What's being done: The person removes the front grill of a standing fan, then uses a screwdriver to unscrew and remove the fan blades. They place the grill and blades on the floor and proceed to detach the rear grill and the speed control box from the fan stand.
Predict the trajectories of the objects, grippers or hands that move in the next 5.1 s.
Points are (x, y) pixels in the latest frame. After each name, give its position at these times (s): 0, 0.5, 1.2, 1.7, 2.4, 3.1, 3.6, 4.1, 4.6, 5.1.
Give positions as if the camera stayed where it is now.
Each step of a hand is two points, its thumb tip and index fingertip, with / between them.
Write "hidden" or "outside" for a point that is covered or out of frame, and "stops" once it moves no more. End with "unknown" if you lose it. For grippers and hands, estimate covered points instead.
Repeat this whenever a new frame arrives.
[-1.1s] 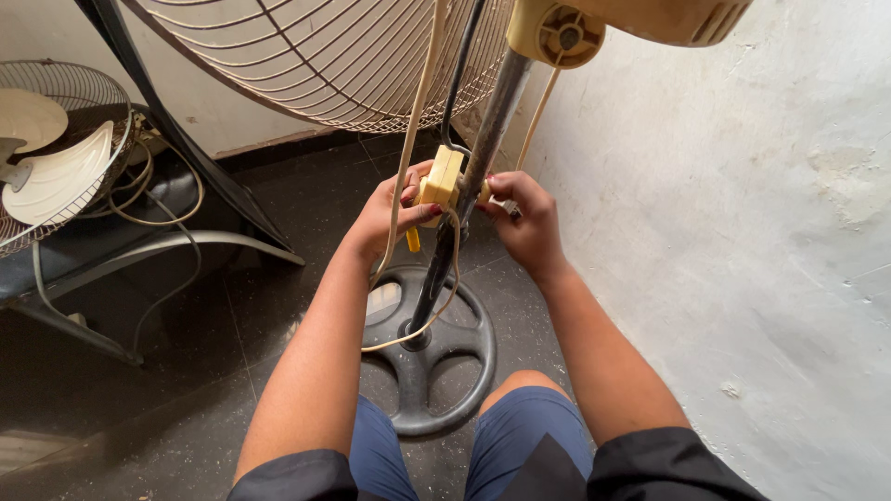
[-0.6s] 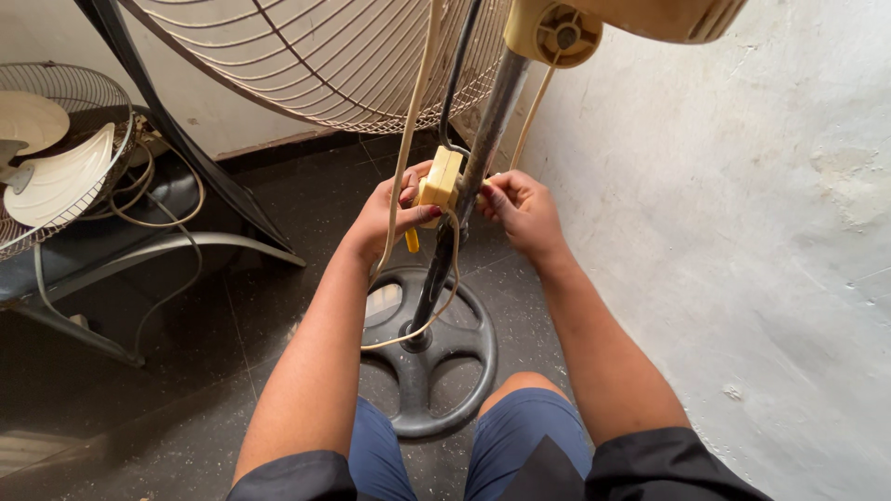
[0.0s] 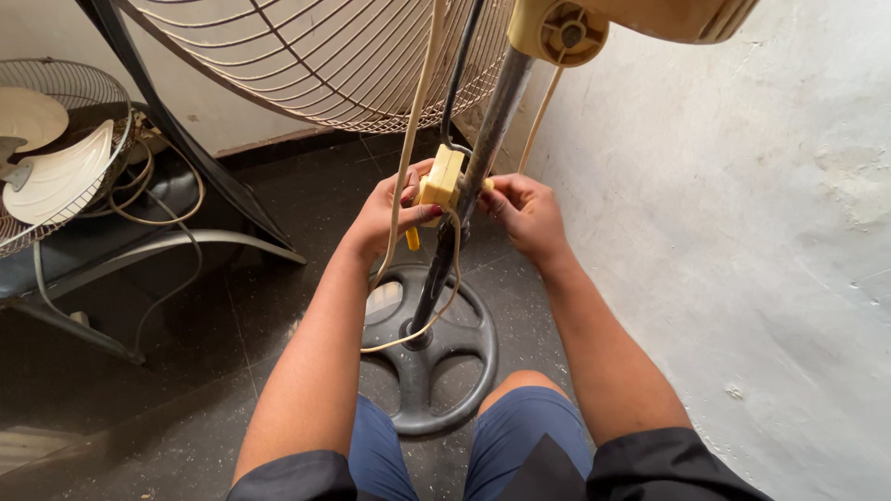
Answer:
yellow speed control box: (440, 182) (438, 183) (441, 185) (442, 184) (430, 184) (419, 195) (415, 218) (416, 232) (416, 232) (415, 222)
screw with yellow knob: (487, 186) (484, 192) (485, 194) (490, 189) (489, 199) (499, 192) (503, 199) (502, 201) (501, 201) (511, 190)
yellow-handled screwdriver: (412, 238) (410, 240) (410, 241) (411, 241) (405, 242) (407, 254) (403, 278) (401, 292) (400, 291) (380, 272)
left hand: (439, 212)/(424, 183) (436, 212)/(400, 203) (439, 215)/(415, 204) (441, 213)/(413, 204) (433, 213)/(431, 181) (403, 207)/(414, 186) (385, 217)/(416, 194) (382, 219)/(417, 207) (383, 216)/(414, 204) (401, 232)/(415, 211)
right hand: (486, 193)/(484, 190) (492, 182)/(486, 188) (486, 190)/(482, 191) (482, 192)/(489, 187) (483, 210)/(494, 193) (497, 205)/(504, 181) (511, 202)/(507, 188) (510, 200)/(503, 191) (509, 199)/(502, 188) (512, 197)/(514, 182)

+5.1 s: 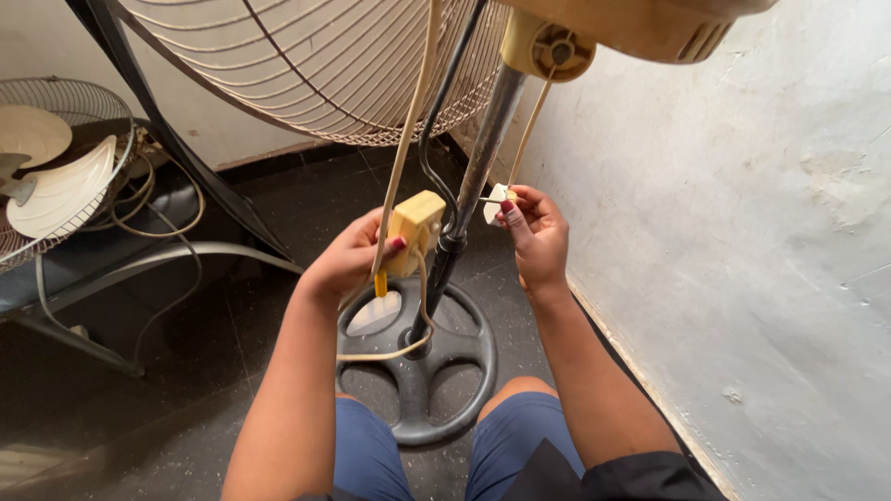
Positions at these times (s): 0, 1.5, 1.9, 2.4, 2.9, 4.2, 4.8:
yellow speed control box: (414, 231) (393, 225) (415, 233) (421, 229) (408, 227) (460, 204) (430, 216)
screw with yellow knob: (508, 199) (496, 247) (465, 275) (458, 273) (495, 261) (470, 259) (476, 253)
yellow-handled screwdriver: (380, 281) (380, 281) (404, 289) hidden hidden hidden (447, 264)
left hand: (400, 241)/(414, 220) (381, 225)/(369, 231) (399, 229)/(401, 233) (438, 263)/(410, 201) (416, 250)/(431, 196) (456, 227)/(495, 161) (433, 239)/(466, 161)
right hand: (509, 205)/(511, 191) (494, 232)/(494, 250) (426, 281)/(454, 235) (413, 270)/(450, 219) (464, 245)/(475, 252) (447, 251)/(449, 233) (454, 249)/(467, 220)

